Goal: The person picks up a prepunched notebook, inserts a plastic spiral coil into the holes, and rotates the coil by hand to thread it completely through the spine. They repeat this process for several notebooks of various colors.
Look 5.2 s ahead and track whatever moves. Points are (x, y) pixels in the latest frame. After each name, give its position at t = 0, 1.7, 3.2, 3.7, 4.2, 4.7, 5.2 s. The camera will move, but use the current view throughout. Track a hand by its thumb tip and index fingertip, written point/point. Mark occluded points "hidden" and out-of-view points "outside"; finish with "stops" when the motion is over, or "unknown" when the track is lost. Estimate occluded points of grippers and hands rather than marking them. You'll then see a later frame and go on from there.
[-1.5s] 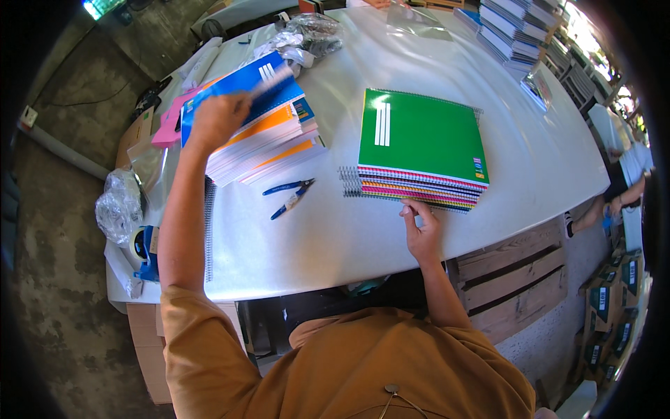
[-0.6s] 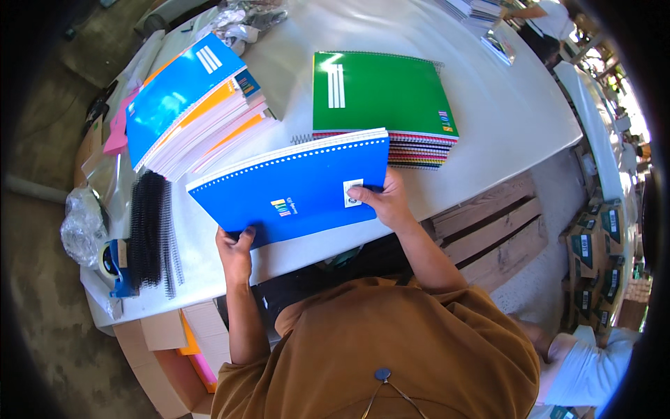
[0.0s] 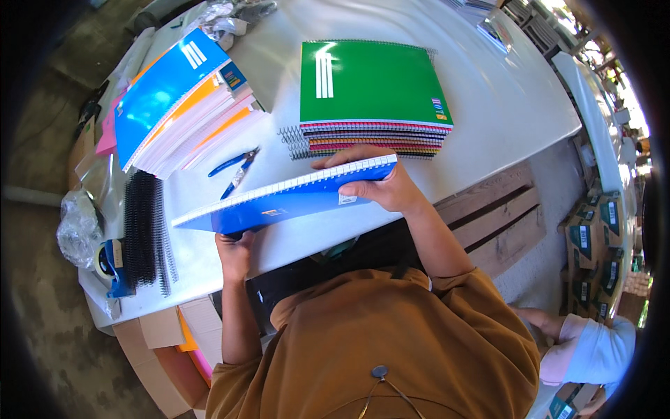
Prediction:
dark blue notebook: (288, 201) (290, 183) (295, 191) (293, 195) (295, 202) (288, 211) (295, 222)
black spiral coil: hidden (178, 186) (178, 185) (186, 188) (194, 187) (171, 189) (207, 206)
left hand: (250, 232)/(247, 220) (170, 193)/(183, 203) (182, 192)/(177, 169) (192, 197)/(189, 171) (208, 200)/(177, 159) (265, 238)/(204, 200) (259, 232)/(201, 193)
right hand: (346, 190)/(338, 166) (355, 172)/(352, 149) (359, 190)/(349, 173) (362, 194)/(345, 181) (355, 213)/(343, 192) (344, 225)/(333, 203) (341, 236)/(328, 215)

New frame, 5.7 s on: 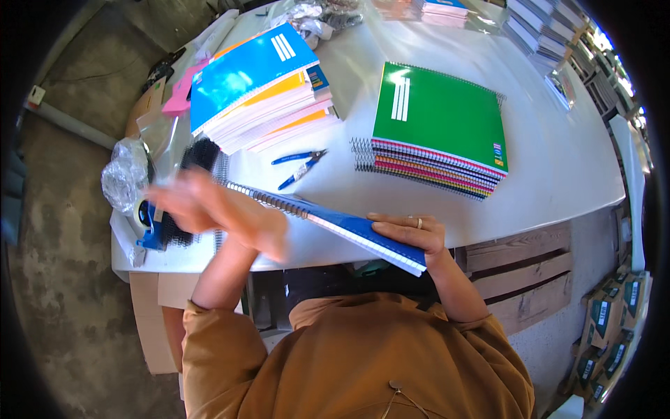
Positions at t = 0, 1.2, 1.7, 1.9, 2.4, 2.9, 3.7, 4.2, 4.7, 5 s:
dark blue notebook: (351, 229) (337, 221) (327, 208) (316, 189) (308, 186) (371, 228) (437, 114) stops
light blue notebook: (249, 73) (249, 73) (249, 73) (249, 73) (249, 73) (249, 73) (249, 73) (246, 84) (255, 73) (314, 185)
black spiral coil: (256, 195) (326, 215) (303, 189) (310, 176) (322, 174) (371, 199) (434, 155) stops
left hand: (338, 262)/(316, 200) (334, 217)/(273, 165) (382, 296)/(383, 247) (397, 280)/(384, 221) (410, 223)/(417, 203) (386, 218)/(395, 163) (367, 117)/(362, 113) (254, 117)/(258, 98) (258, 106)/(257, 92) (266, 238)/(277, 224)
right hand: (381, 250)/(375, 226) (380, 244)/(368, 217) (368, 242)/(364, 210) (366, 245)/(366, 206) (377, 224)/(381, 206) (415, 220)/(422, 194) (499, 159)/(504, 147) (485, 188)/(513, 172) (410, 202)/(416, 171) (384, 230)/(401, 191)

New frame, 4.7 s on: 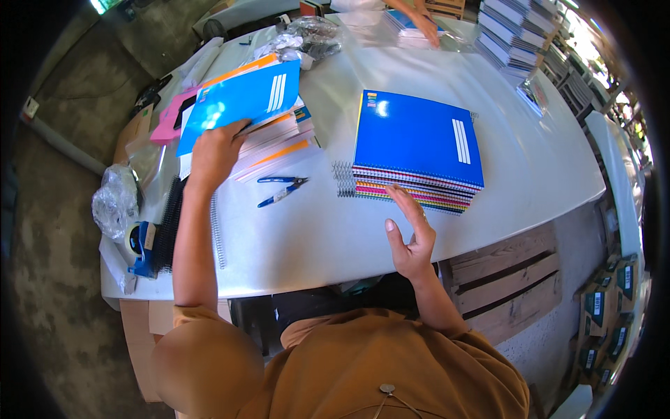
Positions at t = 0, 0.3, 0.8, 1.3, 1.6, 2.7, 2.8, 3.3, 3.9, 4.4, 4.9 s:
light blue notebook: (241, 103) (304, 205) (325, 224) (332, 226) (330, 224) (341, 221) (340, 221) (337, 229) (339, 231) (335, 235) (330, 242)
black spiral coil: hidden hidden hidden hidden (210, 239) (246, 196) (248, 199) (247, 205) (250, 201) (246, 208) (227, 204)
left hand: (244, 135)/(243, 121) (258, 261)/(267, 247) (271, 247)/(269, 223) (284, 250)/(286, 238) (225, 211)/(213, 205) (239, 194)/(242, 210) (239, 195)/(242, 218) (238, 196)/(238, 212) (250, 215)/(252, 192) (247, 214)/(244, 196) (295, 272)/(265, 215)
right hand: (390, 220)/(394, 191) (368, 248)/(380, 210) (377, 233)/(380, 214) (382, 230)/(383, 208) (381, 227)/(371, 209) (402, 219)/(401, 198) (403, 220)/(401, 200) (403, 232)/(395, 216) (397, 232)/(394, 218) (393, 238)/(385, 223) (384, 255)/(379, 238)

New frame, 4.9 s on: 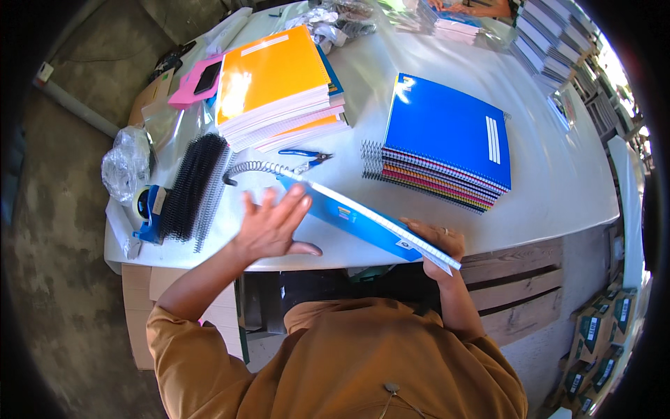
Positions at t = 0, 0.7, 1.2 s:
light blue notebook: (359, 219) (359, 238) (348, 243)
black spiral coil: (251, 167) (231, 186) (262, 202)
left hand: (313, 246)/(291, 182) (265, 210)/(206, 181) (316, 276)/(306, 220)
right hand: (409, 241)/(406, 222) (391, 257)/(389, 238) (394, 263)/(392, 242)

